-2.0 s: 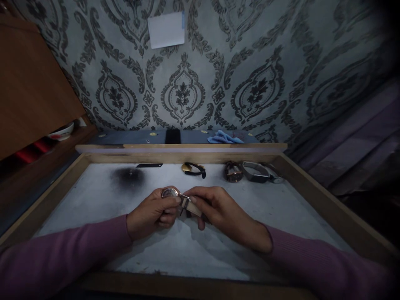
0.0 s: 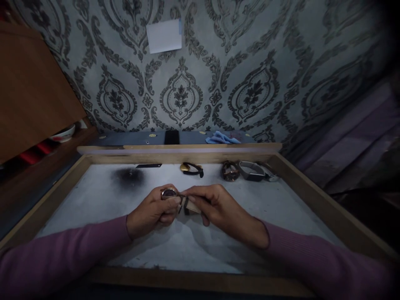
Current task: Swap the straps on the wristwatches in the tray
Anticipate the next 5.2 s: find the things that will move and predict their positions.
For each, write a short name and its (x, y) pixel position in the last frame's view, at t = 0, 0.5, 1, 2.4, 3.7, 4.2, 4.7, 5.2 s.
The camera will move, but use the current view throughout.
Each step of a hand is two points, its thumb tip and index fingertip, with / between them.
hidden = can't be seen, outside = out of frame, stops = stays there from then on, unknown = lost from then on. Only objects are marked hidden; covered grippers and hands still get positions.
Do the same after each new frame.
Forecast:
right hand: (187, 199)/(174, 201) (188, 198)/(174, 199) (186, 197)/(173, 197) (185, 195)/(175, 196) (182, 193)/(174, 192) stops

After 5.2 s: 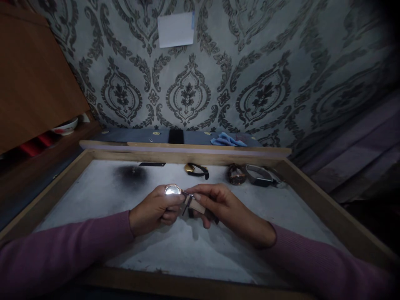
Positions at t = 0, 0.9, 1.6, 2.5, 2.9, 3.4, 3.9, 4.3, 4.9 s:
right hand: (189, 196)/(180, 196) (191, 195)/(180, 194) (189, 198)/(181, 199) (190, 200)/(185, 206) (192, 201)/(185, 208) (192, 201)/(184, 207) (192, 200)/(184, 208) (191, 199)/(180, 203) (190, 198)/(183, 203)

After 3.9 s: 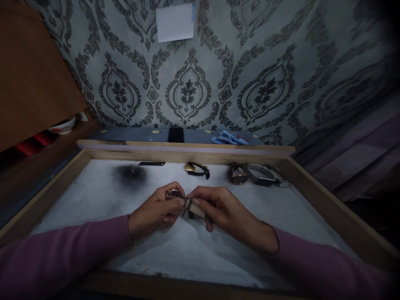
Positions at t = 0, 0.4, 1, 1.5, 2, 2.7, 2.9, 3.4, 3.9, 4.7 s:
right hand: (192, 201)/(184, 209) (191, 201)/(180, 204) (190, 199)/(183, 204) (190, 200)/(182, 204) (190, 200)/(181, 204) (189, 199)/(182, 203) (188, 197)/(183, 202) (186, 199)/(183, 201) (185, 199)/(182, 201) (184, 202)/(180, 204)

